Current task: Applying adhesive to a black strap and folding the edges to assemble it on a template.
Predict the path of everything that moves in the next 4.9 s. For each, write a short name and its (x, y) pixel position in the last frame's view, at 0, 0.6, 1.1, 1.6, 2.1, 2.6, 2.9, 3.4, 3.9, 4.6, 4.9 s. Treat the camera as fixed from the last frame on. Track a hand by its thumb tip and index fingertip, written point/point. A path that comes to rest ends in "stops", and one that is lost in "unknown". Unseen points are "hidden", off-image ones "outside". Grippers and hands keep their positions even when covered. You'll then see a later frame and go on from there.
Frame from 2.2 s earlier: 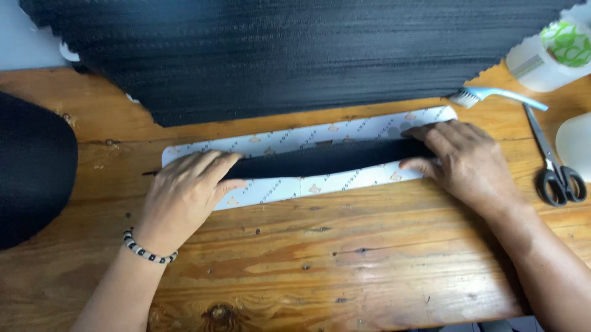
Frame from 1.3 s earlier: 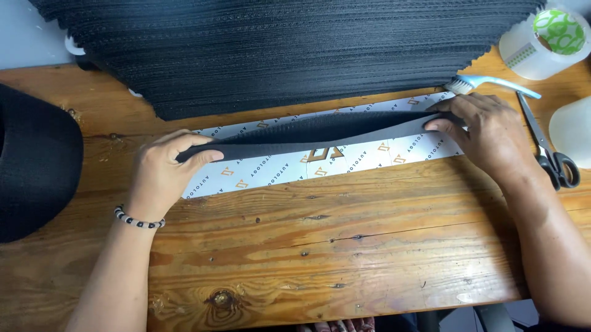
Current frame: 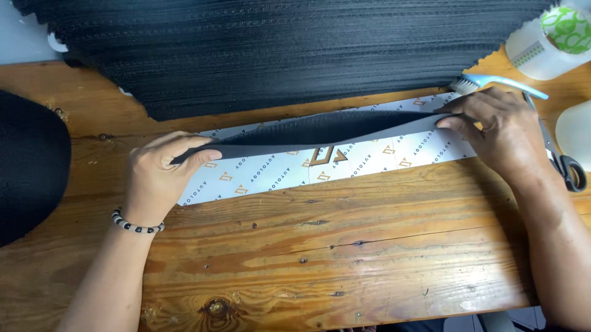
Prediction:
black strap piece: (321, 130) (330, 129) (324, 126) (326, 128) (328, 128) (324, 133) (324, 136) (326, 148) (319, 153) stops
left hand: (219, 155)/(210, 143) (220, 170)/(206, 122) (215, 158)/(200, 131) (217, 157)/(202, 146) (214, 152)/(200, 148) (212, 160)/(202, 117) (225, 171)/(204, 113) (227, 172)/(205, 158) (237, 180)/(237, 138) (247, 170)/(237, 154) (242, 165)/(225, 163)
right hand: (440, 121)/(455, 112) (449, 136)/(456, 94) (446, 134)/(465, 99) (450, 129)/(467, 107) (451, 126)/(467, 112) (436, 149)/(452, 91) (419, 171)/(441, 91) (421, 150)/(444, 126) (397, 160)/(405, 122) (400, 148)/(415, 138) (402, 142)/(417, 137)

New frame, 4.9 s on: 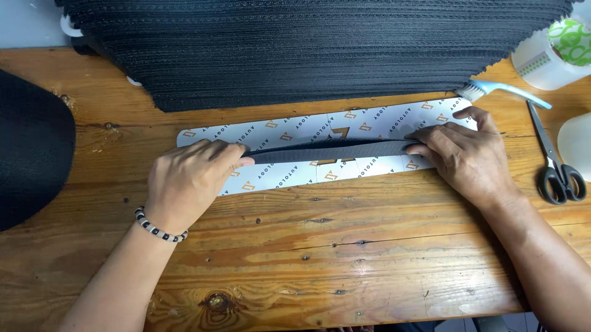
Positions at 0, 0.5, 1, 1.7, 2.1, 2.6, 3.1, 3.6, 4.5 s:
black strap piece: (328, 151) (330, 149) (331, 148) (324, 134) (327, 133) (339, 149) (333, 152) stops
left hand: (250, 160)/(234, 157) (254, 173)/(246, 136) (250, 164)/(244, 145) (234, 151)/(231, 126) (229, 168)/(216, 104) (247, 214)/(206, 121) (190, 191)/(160, 123) (197, 191)/(186, 140) (185, 174)/(175, 136)
right hand: (408, 145)/(423, 141) (407, 149)/(419, 120) (415, 145)/(419, 123) (415, 139)/(433, 118) (426, 167)/(445, 94) (454, 149)/(464, 91) (538, 98)/(529, 81) unknown

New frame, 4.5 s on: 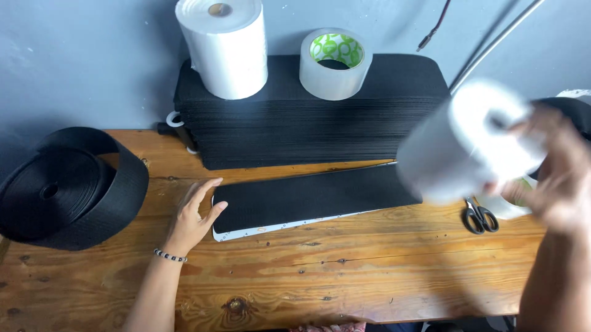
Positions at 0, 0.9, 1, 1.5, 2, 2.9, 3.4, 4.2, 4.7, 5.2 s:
white wrapped roll: (466, 143) (417, 266) (417, 267) (426, 274) stops
clear tape roll with green core: (335, 63) (335, 63) (335, 63) (335, 63) (342, 42) (309, 286) stops
white wrapped roll: (226, 44) (226, 44) (226, 44) (226, 44) (226, 44) (226, 44) (232, 38) (184, 233) (186, 252) (186, 252)
left hand: (224, 204)/(220, 181) (222, 187)/(218, 167) (235, 181)/(229, 158) (325, 117)/(314, 68) (342, 76)/(337, 63) (291, 264)/(309, 253) (266, 44)/outside (197, 268)/(155, 235) (145, 257)/(142, 216) (255, 242)/(264, 182)
right hand: (492, 193)/(514, 130) (451, 275)/(412, 267) (433, 276)/(415, 273) (459, 195)/(454, 195) (424, 202)/(423, 195) (423, 203)/(420, 198) (417, 202)/(414, 198) (417, 198)/(416, 184) (406, 199)/(405, 182) (399, 209)/(401, 183)

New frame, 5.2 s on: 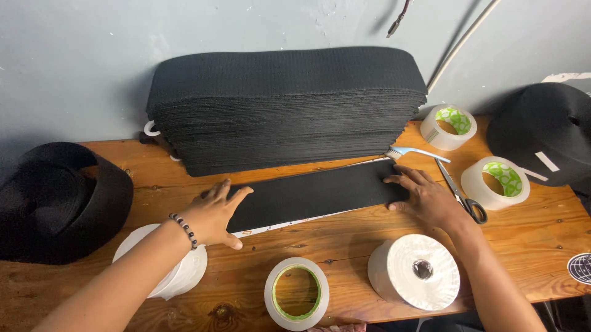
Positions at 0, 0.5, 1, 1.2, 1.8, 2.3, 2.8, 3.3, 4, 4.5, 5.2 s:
black strap piece: (309, 195) (309, 196) (316, 194) (328, 188) (340, 171) (290, 70) (288, 68) (291, 70) (288, 74) stops
left hand: (241, 249)/(248, 187) (236, 244)/(245, 196) (244, 235)/(242, 192) (249, 227)/(250, 206) (240, 199)/(244, 175) (168, 71)/(154, 54) (175, 78)/(166, 66) (178, 91)/(181, 83) (172, 95)/(165, 71) stops
right hand: (387, 206)/(388, 180) (391, 200)/(389, 186) (405, 183)/(410, 180) (432, 176)/(431, 170) (461, 182)/(462, 173) (452, 91)/(445, 87) (426, 80)/(421, 72) (420, 85)/(415, 73) (421, 85)/(416, 72) (418, 90)/(415, 71) (415, 85)/(412, 61)

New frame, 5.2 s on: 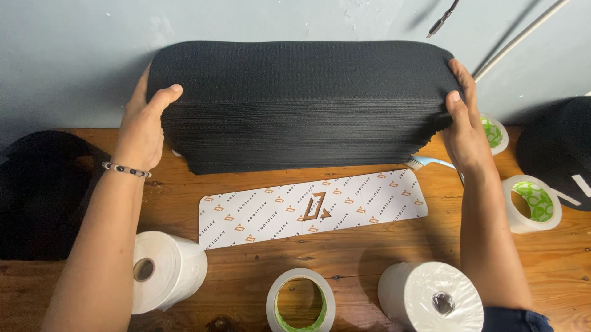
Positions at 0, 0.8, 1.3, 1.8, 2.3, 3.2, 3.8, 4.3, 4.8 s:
white wrapped roll: (430, 299) (430, 299) (430, 299) (430, 299) (430, 299) (429, 299) (498, 181) (438, 39) (441, 39)
left hand: (177, 89)/(169, 58) (172, 87)/(162, 62) (172, 85)/(154, 59) (170, 83)/(145, 52) (154, 70)/(152, 53) (101, 169)/(72, 120) (123, 317)/(80, 257) (175, 299)/(87, 272) (187, 297)/(89, 267)
right hand: (454, 94)/(451, 65) (452, 94)/(456, 61) (453, 92)/(455, 62) (456, 91)/(455, 61) (497, 86)/(503, 51) outside/(438, 296) (509, 245)/(549, 183) (432, 40)/(469, 16) (424, 154)/(432, 125)

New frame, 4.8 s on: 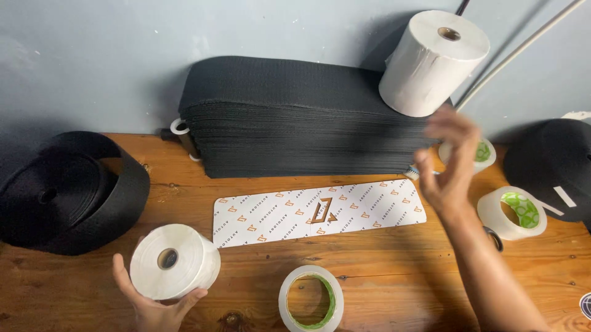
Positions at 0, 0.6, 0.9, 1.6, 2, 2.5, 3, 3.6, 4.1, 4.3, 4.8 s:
clear tape roll with green core: (310, 300) (310, 300) (310, 300) (310, 300) (311, 300) (340, 105) (330, 77) (337, 76) stops
white wrapped roll: (175, 262) (125, 202) (162, 42) (223, 53) (225, 62) stops
left hand: (202, 290)/(115, 256) (153, 244)/(47, 200) (180, 72)/(79, 8) (240, 77)/(159, 20) (215, 188)/(186, 163) (217, 187)/(201, 164) (212, 184)/(204, 166) (183, 177)/(182, 166) (112, 198)/(100, 180) (121, 201)/(108, 186) (145, 201)/(138, 190)
right hand: (423, 153)/(429, 130) (334, 244)/(323, 231) (333, 238)/(324, 229) (353, 282)/(329, 252) (341, 323)/(318, 298) (331, 163)/(360, 130) (314, 114)/(338, 76) (318, 225)/(315, 201) stops

